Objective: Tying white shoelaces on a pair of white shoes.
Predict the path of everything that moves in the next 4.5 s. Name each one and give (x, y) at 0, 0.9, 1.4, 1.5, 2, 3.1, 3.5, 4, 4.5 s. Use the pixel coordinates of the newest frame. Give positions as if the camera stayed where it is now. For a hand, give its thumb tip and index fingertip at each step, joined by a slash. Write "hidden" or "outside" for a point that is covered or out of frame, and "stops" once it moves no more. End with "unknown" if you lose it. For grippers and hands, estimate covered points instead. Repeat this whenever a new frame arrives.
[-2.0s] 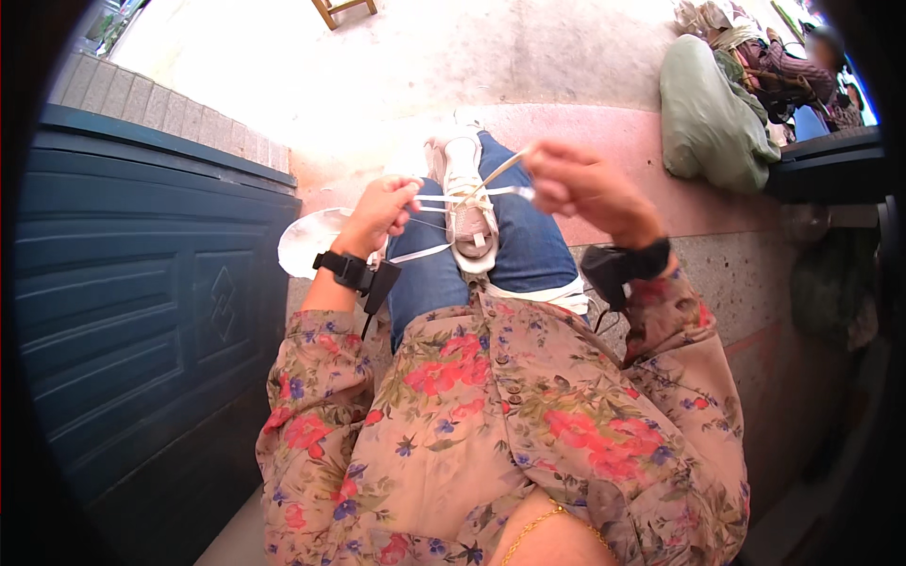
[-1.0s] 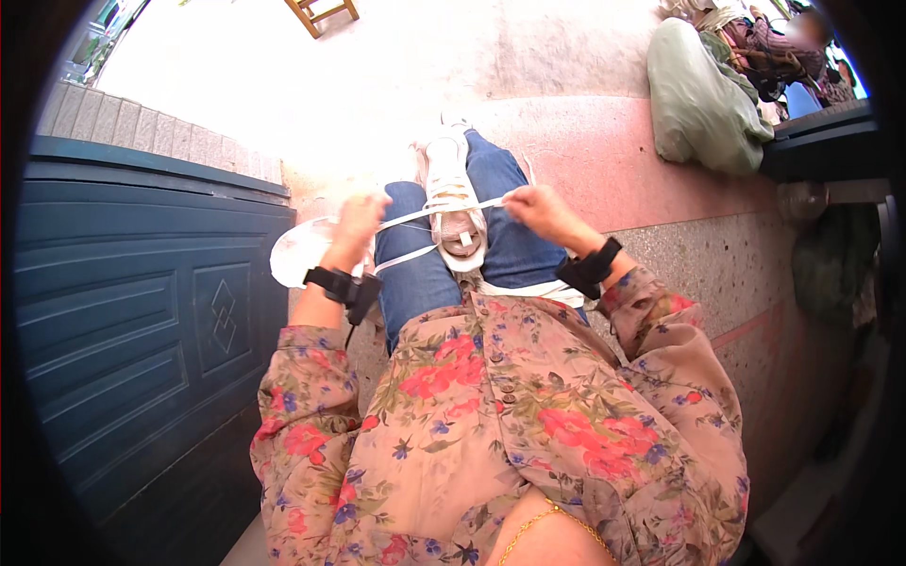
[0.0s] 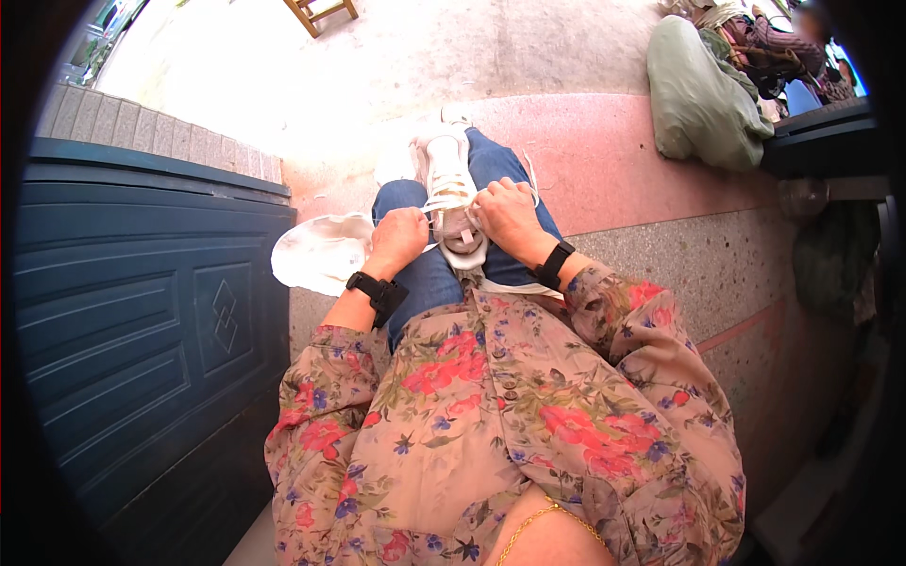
white sneaker: hidden hidden hidden hidden hidden (394, 195) (477, 186) (460, 203) (452, 192)
left hand: (422, 219)/(419, 224) (445, 221)/(441, 218) (448, 218)/(446, 218) (447, 209)/(447, 210) (308, 215)/(285, 205) (353, 213)/(347, 200) (472, 279)/(475, 247) (453, 281)/(457, 261) (445, 250)/(447, 236)
right hand: (481, 208)/(484, 209) (475, 220)/(475, 216) (477, 219)/(474, 217) (474, 209)/(474, 207) (500, 150)/(507, 130) (405, 181)/(402, 174) (510, 178)/(491, 170) (489, 215)/(461, 219) (471, 214)/(481, 199)

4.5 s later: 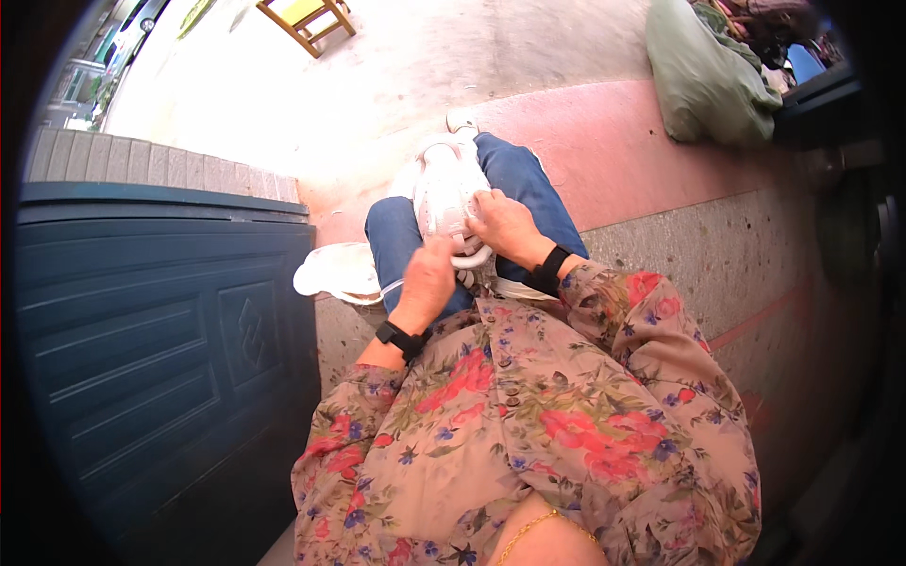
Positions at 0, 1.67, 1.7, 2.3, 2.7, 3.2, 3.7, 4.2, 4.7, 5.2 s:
white shoelace: hidden (491, 210) (488, 208) (457, 180) (452, 186) (451, 186) (450, 185) stops
left hand: (451, 259)/(452, 245) (426, 232)/(435, 241) (414, 230)/(424, 238) (453, 175)/(452, 180) (446, 193)/(437, 189) (449, 190)/(443, 189) (447, 190)/(440, 191) stops
right hand: (474, 221)/(483, 205) (561, 191)/(562, 189) (563, 189)/(564, 187) (460, 183)/(461, 199) (465, 184)/(470, 192) (462, 182)/(463, 184) (459, 181)/(464, 184) (459, 187)/(462, 193) (457, 180)/(453, 179) (452, 182)/(454, 177)

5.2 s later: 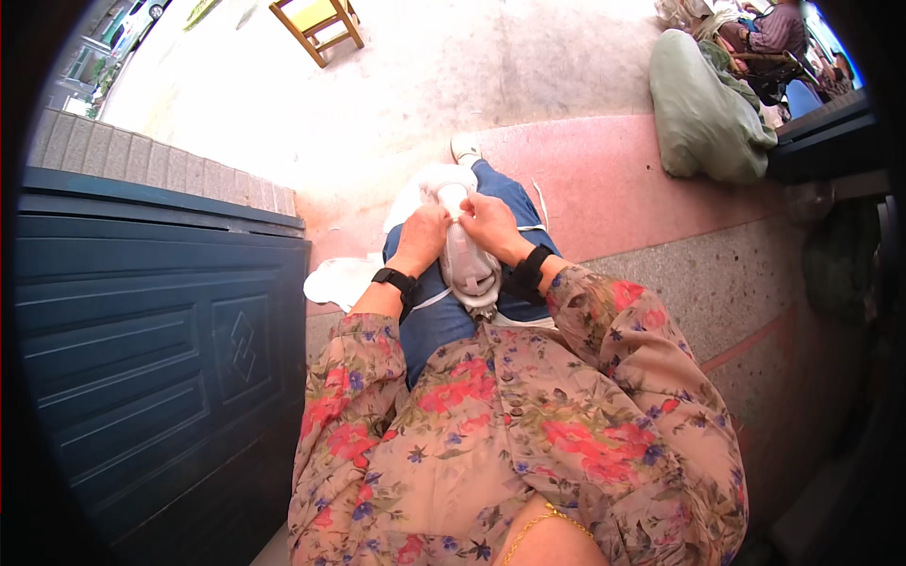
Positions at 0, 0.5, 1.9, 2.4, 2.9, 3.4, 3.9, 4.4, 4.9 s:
white shoelace: (456, 215) (455, 215) (473, 218) (473, 215) (458, 218) (456, 220) (459, 216) (454, 219) (472, 206)
left hand: (452, 222)/(445, 218) (445, 220)/(439, 221) (456, 222)/(457, 222) (463, 215)/(467, 218) (441, 233)/(443, 239) (432, 223)/(429, 226) (447, 230)/(434, 227) (440, 237)/(436, 227) (441, 235)/(441, 230)
right hand: (465, 212)/(466, 207) (462, 215)/(461, 207) (481, 233)/(476, 230) (484, 220)/(484, 221) (478, 221)/(490, 217) (484, 226)/(485, 223) (484, 229)/(478, 221) (476, 233)/(473, 227) (450, 234)/(453, 233)

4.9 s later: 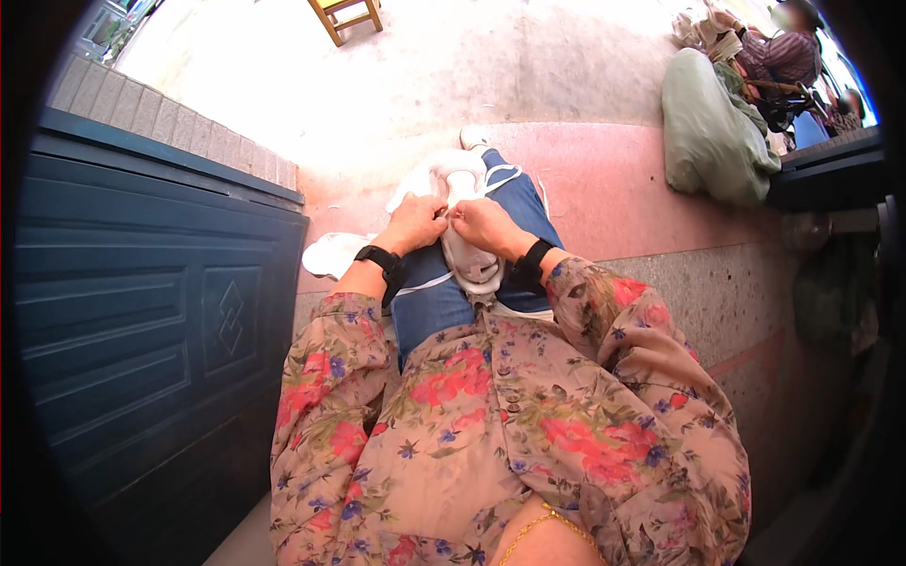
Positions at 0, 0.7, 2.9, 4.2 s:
white shoelace: (478, 192) (485, 188) (600, 138) (507, 213)
left hand: (445, 219)/(445, 214) (446, 217)/(444, 209) (469, 199)/(476, 192) (452, 199)/(451, 202)

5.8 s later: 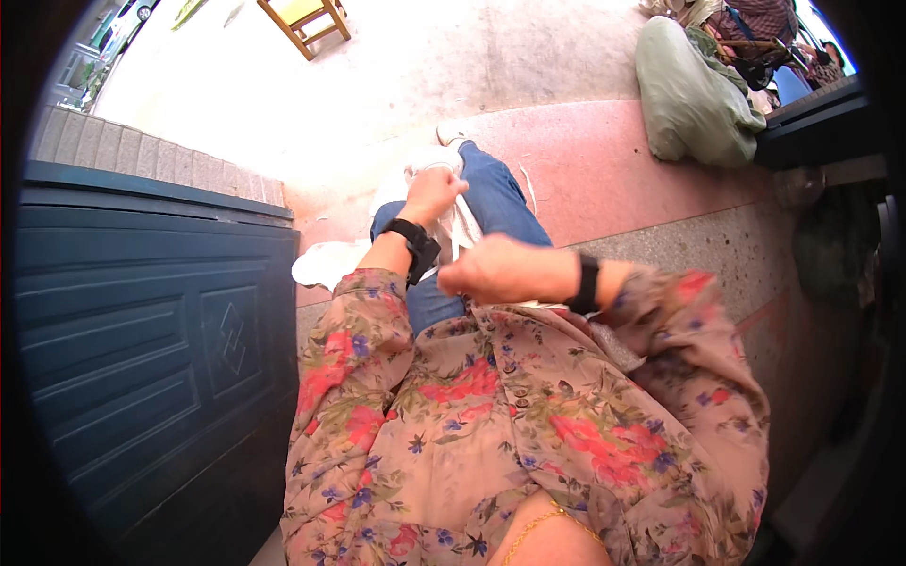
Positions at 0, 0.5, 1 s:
white shoelace: (457, 233) (474, 125) (443, 192)
left hand: (462, 186)/(450, 190) (428, 207)/(427, 215) (145, 243)/(151, 247)

